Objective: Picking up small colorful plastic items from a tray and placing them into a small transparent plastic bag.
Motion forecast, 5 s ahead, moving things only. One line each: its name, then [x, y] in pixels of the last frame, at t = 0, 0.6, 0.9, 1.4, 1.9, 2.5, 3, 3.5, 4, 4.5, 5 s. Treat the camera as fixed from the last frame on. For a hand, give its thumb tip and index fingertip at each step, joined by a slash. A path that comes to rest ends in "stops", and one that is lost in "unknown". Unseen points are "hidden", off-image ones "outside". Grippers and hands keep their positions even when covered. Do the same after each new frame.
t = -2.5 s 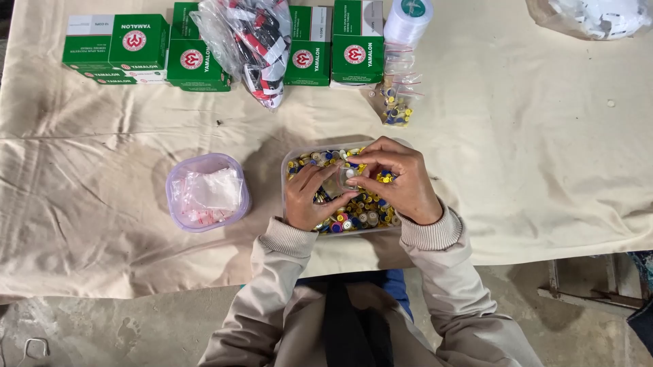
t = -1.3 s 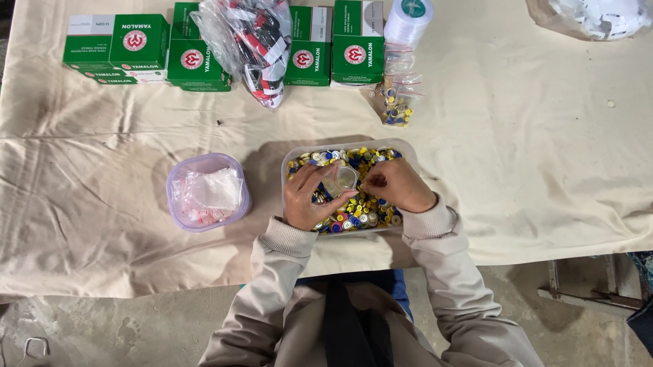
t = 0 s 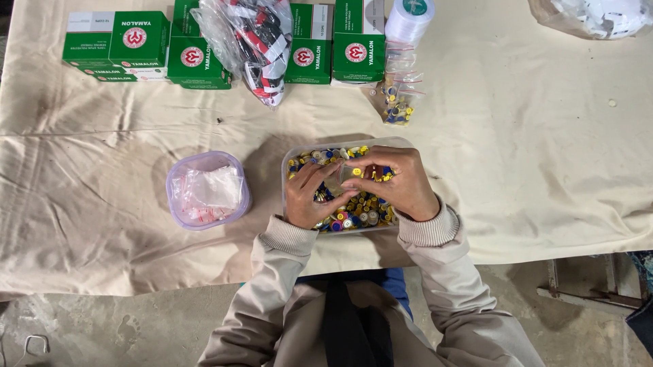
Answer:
yellow button: hidden hidden hidden [372, 170] [362, 172] [357, 171] hidden hidden hidden hidden hidden
right hand: [346, 181]/[345, 164] [364, 203]/[365, 193] [360, 210]/[360, 199] [373, 176]/[370, 167] [359, 175]/[351, 165] [349, 172]/[346, 163] [347, 178]/[346, 161] [367, 180]/[366, 173] [357, 185]/[355, 180] [354, 170]/[355, 155] [354, 170]/[352, 162]

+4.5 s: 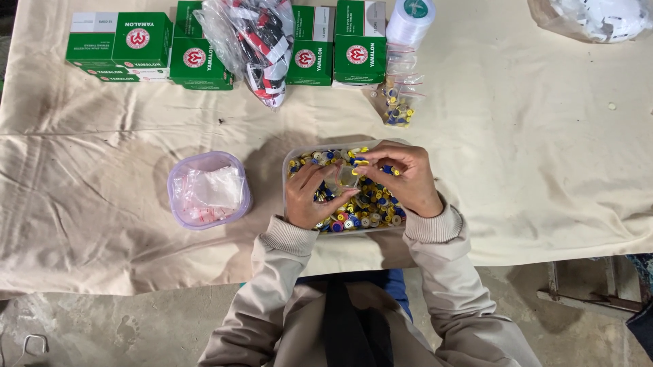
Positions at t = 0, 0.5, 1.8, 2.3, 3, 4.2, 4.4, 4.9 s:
right hand: [355, 170]/[356, 155] [355, 170]/[352, 162] [347, 173]/[352, 170] [365, 172]/[365, 171] [358, 189]/[359, 183] [351, 174]/[350, 161] [354, 173]/[354, 163] [355, 172]/[349, 164]

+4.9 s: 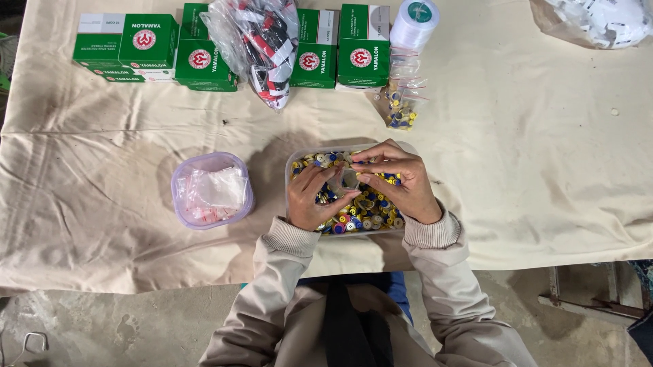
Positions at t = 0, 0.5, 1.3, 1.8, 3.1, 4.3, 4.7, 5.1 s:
right hand: [358, 173]/[352, 166] [357, 166]/[352, 151] [355, 207]/[361, 198] [363, 195]/[362, 189] [347, 173]/[347, 165] [375, 196]/[376, 191] [367, 201]/[370, 201] [370, 168]/[372, 159]

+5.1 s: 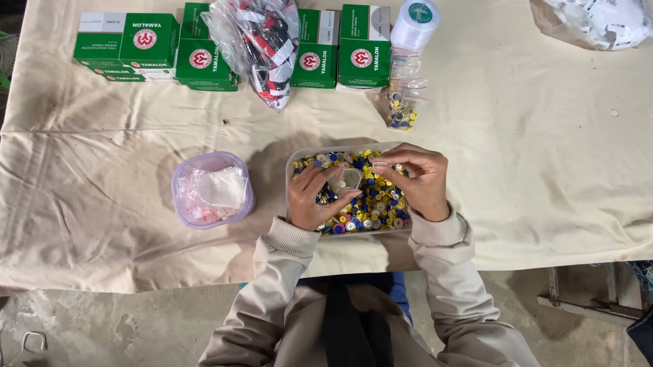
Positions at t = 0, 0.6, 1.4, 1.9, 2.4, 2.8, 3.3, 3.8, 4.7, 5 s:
blue button: hidden hidden hidden hidden hidden hidden hidden hidden [366, 189] [364, 177]
right hand: [371, 169]/[373, 160] [350, 177]/[351, 170] [371, 189]/[368, 183] [373, 212]/[375, 207] [377, 184]/[372, 178] [355, 178]/[353, 168] [354, 177]/[353, 157] [359, 206]/[361, 204] [369, 194]/[367, 187] [367, 181]/[366, 171]

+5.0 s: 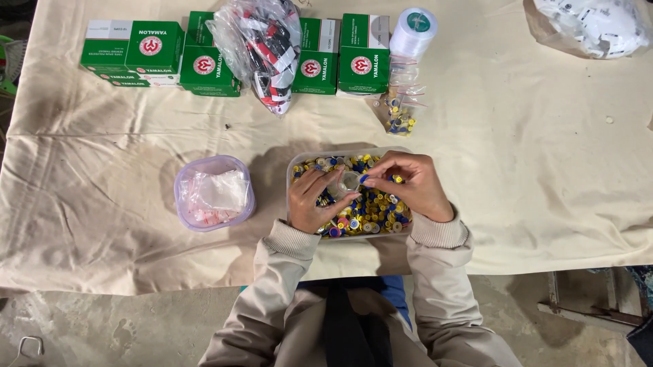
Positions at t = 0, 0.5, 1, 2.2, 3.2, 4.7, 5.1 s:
small transparent zip bag: [345, 185] [345, 184] [344, 184] [345, 184] [338, 162] [351, 170] [352, 170]
left hand: [356, 190]/[343, 168] [356, 190]/[344, 170] [354, 191]/[342, 168] [356, 189]/[345, 168] [348, 171]/[339, 143] [361, 177]/[352, 154] [359, 177]/[350, 153]
right hand: [367, 182]/[365, 173] [355, 176]/[357, 166] [379, 153]/[384, 131] [369, 167]/[368, 156] [377, 140]/[369, 133] [371, 172]/[366, 155] [361, 163]/[365, 153]

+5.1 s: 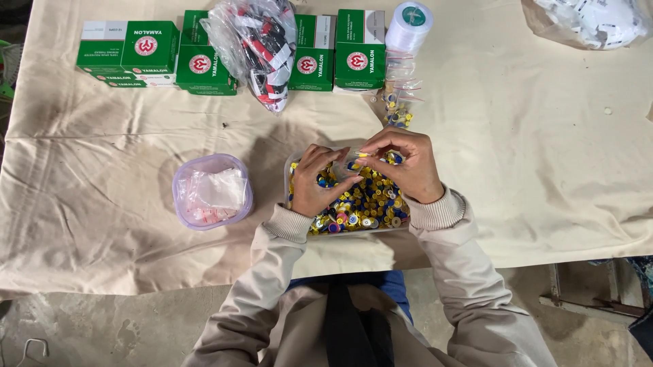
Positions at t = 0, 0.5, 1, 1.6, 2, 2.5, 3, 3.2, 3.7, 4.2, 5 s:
small transparent zip bag: [348, 166] [347, 166] [339, 168] [331, 158] [332, 159] [343, 162] [346, 166] [346, 166] [346, 166] [353, 165] [360, 138]
small bunch of blue buttons: hidden hidden hidden hidden hidden [374, 150] [360, 156] [363, 155] hidden hidden hidden
left hand: [356, 173]/[346, 149] [351, 173]/[343, 149] [353, 166]/[344, 149] [339, 161]/[325, 139] [341, 162]/[327, 138] [349, 168]/[337, 146] [352, 171]/[343, 149] [351, 171]/[341, 151] [353, 171]/[343, 148] [357, 179]/[359, 161] [365, 150]/[368, 132]
right hand: [356, 159]/[360, 149] [358, 155]/[357, 151] [354, 166]/[351, 165] [361, 144]/[357, 147] [357, 168]/[362, 165] [377, 155]/[376, 149] [358, 162]/[358, 155] [362, 160]/[362, 152] [357, 165]/[358, 152] [360, 158]/[357, 156] [370, 121]/[372, 116]

